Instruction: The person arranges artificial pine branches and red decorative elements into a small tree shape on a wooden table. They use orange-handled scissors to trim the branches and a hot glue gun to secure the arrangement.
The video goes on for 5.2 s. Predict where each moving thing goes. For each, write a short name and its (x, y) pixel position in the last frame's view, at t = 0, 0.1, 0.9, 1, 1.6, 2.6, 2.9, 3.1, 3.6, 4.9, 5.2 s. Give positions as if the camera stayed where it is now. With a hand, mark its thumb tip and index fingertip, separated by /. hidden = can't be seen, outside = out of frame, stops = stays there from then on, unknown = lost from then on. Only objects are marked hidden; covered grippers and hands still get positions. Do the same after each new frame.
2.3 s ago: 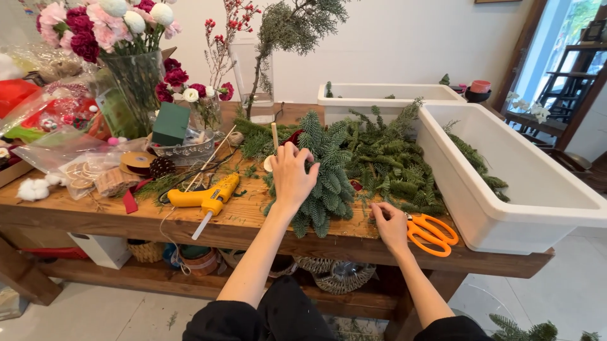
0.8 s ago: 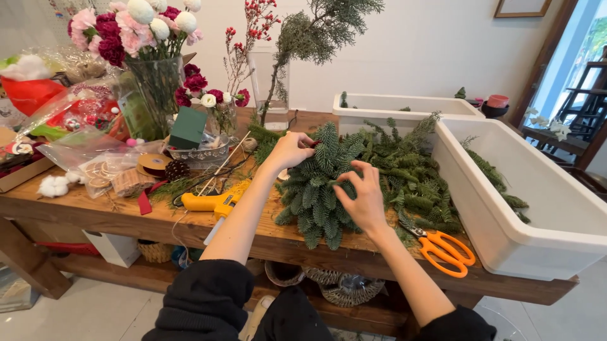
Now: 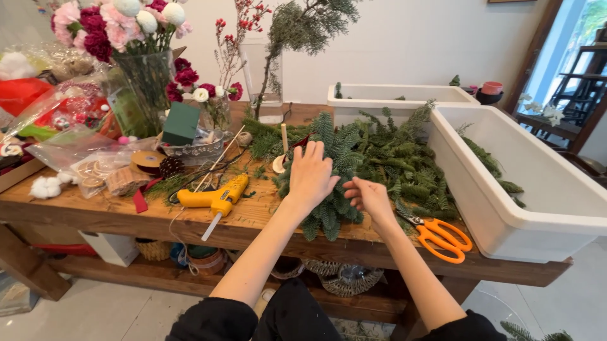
small fir sprig: hidden hidden (329, 204) (328, 202) (340, 177) (337, 175) (337, 174) (335, 173) (332, 171) (335, 175) (337, 176)
left hand: (334, 178)/(325, 168) (331, 175)/(324, 169) (339, 206)/(336, 212) (326, 200)/(327, 201) (293, 184)/(296, 183) (325, 185)/(323, 185) (325, 185)/(323, 185) (324, 185)/(322, 184) (319, 183)/(321, 177) (279, 171)/(283, 167) (300, 134)/(302, 127)
right hand: (354, 179)/(345, 185) (352, 183)/(341, 189) (335, 192)/(327, 192) (334, 189)/(328, 189) (333, 179)/(333, 176) (333, 176)/(334, 176) (333, 175)/(333, 175) (331, 174)/(333, 174) (324, 169)/(329, 173) (334, 176)/(334, 173) (332, 176)/(334, 173)

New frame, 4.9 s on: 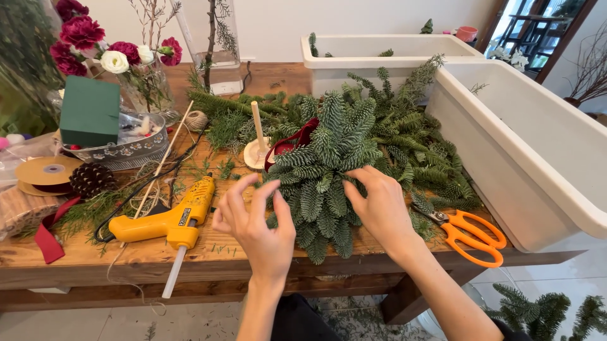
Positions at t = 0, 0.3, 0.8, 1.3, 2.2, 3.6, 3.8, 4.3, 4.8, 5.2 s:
left hand: (274, 192)/(280, 185) (299, 128)/(301, 117) (320, 130)/(329, 125) (315, 133)/(322, 137) (316, 133)/(319, 139) (318, 133)/(325, 136) (318, 133)/(327, 136) (319, 133)/(327, 131) (346, 209)/(347, 198) (314, 160)/(317, 166)

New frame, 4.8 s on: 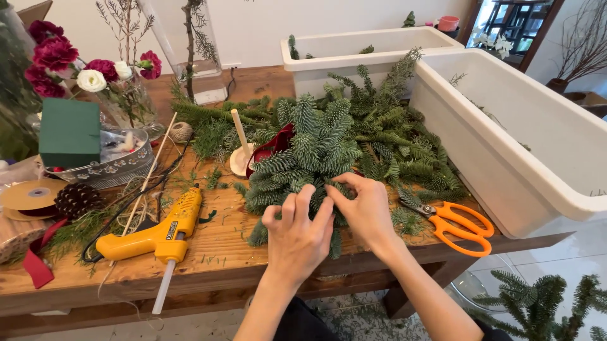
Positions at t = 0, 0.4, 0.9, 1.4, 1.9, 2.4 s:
left hand: (327, 210)/(327, 200) (288, 165)/(290, 170) (292, 120)/(299, 120) (298, 127)/(304, 125) (296, 128)/(303, 126) (304, 122)/(320, 120)
right hand: (327, 187)/(328, 184) (326, 186)/(329, 181) (325, 186)/(327, 181) (325, 186)/(326, 179) (321, 183)/(323, 179) (366, 222)/(380, 170)

